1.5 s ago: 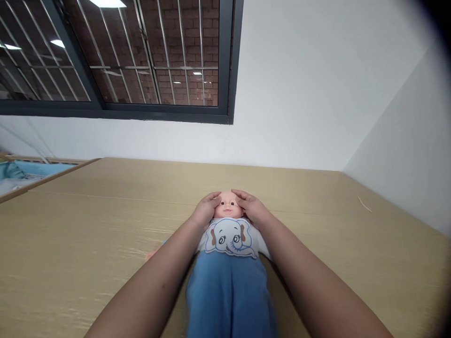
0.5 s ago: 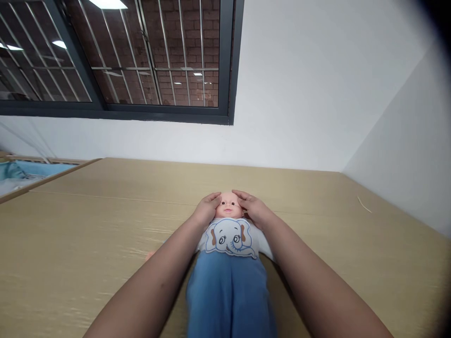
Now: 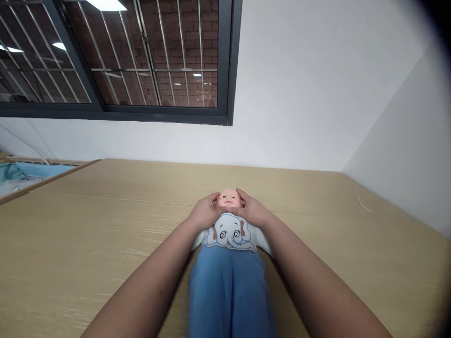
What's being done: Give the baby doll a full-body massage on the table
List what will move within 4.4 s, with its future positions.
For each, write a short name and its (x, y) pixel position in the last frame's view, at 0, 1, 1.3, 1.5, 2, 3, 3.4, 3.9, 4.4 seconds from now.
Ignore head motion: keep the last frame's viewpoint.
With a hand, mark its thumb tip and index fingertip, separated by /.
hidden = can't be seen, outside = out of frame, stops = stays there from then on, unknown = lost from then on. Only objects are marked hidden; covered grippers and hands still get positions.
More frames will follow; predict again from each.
baby doll in blue and white outfit: (230, 253) (231, 251) (231, 249) (230, 249) (229, 249) (228, 247) stops
right hand: (228, 210)/(234, 189) (229, 209)/(234, 189) (230, 209)/(236, 188) (234, 206)/(236, 189) (230, 209)/(236, 189) (231, 205)/(233, 190) (229, 208)/(233, 192) (234, 202)/(232, 192) (229, 210)/(230, 194)

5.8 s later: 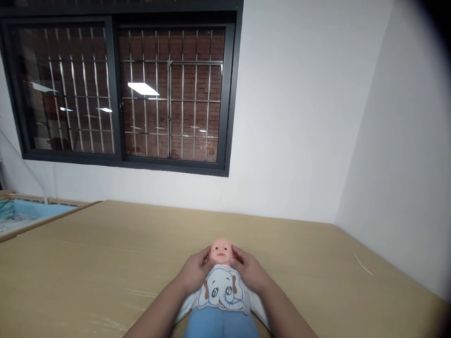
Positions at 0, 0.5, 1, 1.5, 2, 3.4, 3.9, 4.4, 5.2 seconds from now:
baby doll in blue and white outfit: (221, 310) (221, 317) (223, 322) (224, 325) (232, 307) stops
left hand: (218, 261)/(220, 250) (220, 264)/(219, 252) (219, 261)/(220, 251) (210, 248)/(210, 253) (215, 241)/(213, 243) (234, 214)/(251, 226) (172, 244)/(200, 242) (174, 251)/(201, 249) (162, 249)/(194, 246)
right hand: (229, 260)/(226, 247) (225, 265)/(228, 249) (232, 259)/(229, 249) (237, 252)/(234, 256) (261, 247)/(259, 248) (236, 257)/(235, 241) outside/(190, 269) outside/(183, 277) outside/(182, 286)

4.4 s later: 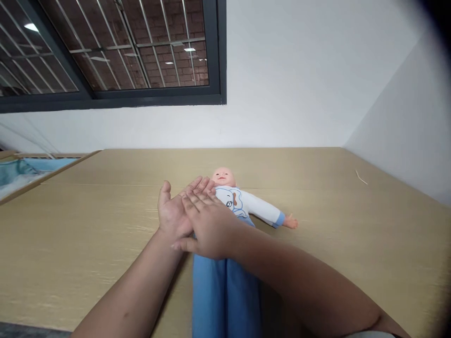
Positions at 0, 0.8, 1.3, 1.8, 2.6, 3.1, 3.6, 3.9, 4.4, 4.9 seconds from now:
baby doll in blue and white outfit: (227, 260) (227, 260) (227, 260) (227, 260) (227, 260) (209, 227) (212, 228) (222, 228) (235, 228) (223, 221)
left hand: (166, 178)/(196, 175) (156, 179)/(190, 174) (160, 180)/(191, 175) (165, 181)/(192, 177) (171, 182)/(199, 178) (203, 191)/(211, 188) (215, 199)/(220, 191) (216, 201)/(218, 193) (234, 257)/(242, 210) (213, 207)/(214, 190)
right hand: (169, 250)/(181, 198) (166, 266)/(181, 203) (169, 260)/(180, 204) (175, 253)/(183, 207) (187, 247)/(186, 207) (220, 240)/(207, 224) unknown

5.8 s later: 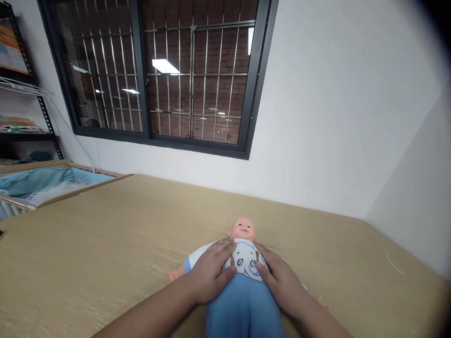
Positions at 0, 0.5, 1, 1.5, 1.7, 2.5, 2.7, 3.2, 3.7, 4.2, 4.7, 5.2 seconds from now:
baby doll in blue and white outfit: (244, 282) (246, 283) (234, 280) (241, 282) (241, 282) (242, 285) (241, 277) (243, 286) (242, 285) (245, 280) stops
left hand: (236, 273)/(239, 247) (248, 308)/(251, 257) (233, 259)/(236, 241) (234, 264)/(236, 244) (234, 266)/(236, 243) (235, 260)/(236, 240) (234, 259)/(236, 241) (233, 259)/(235, 240) (193, 272)/(198, 260) (193, 261)/(206, 239) (212, 243)/(214, 235) (212, 242)/(209, 243)
right hand: (257, 264)/(254, 244) (255, 266)/(253, 244) (246, 307)/(232, 285) (254, 275)/(248, 248) (258, 261)/(254, 243) (256, 270)/(250, 247) outside/(221, 308) (259, 262)/(253, 244) (303, 309)/(291, 289) (313, 259)/(291, 258) (297, 262)/(285, 249) (294, 297)/(283, 273)

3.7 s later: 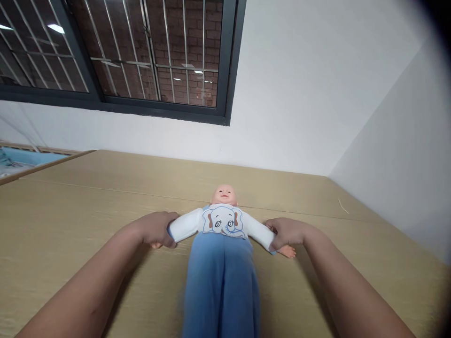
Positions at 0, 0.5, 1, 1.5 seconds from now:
left hand: (175, 241)/(181, 229) (171, 232)/(186, 210) (189, 213)/(194, 205) (190, 212)/(189, 213)
right hand: (274, 251)/(266, 238) (285, 213)/(267, 215) (271, 217)/(262, 208) (268, 244)/(260, 227)

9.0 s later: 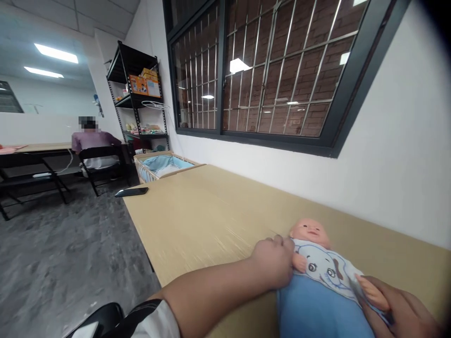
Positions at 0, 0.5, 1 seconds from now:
left hand: (291, 268)/(287, 251) (268, 236)/(267, 232) (277, 248)/(275, 241)

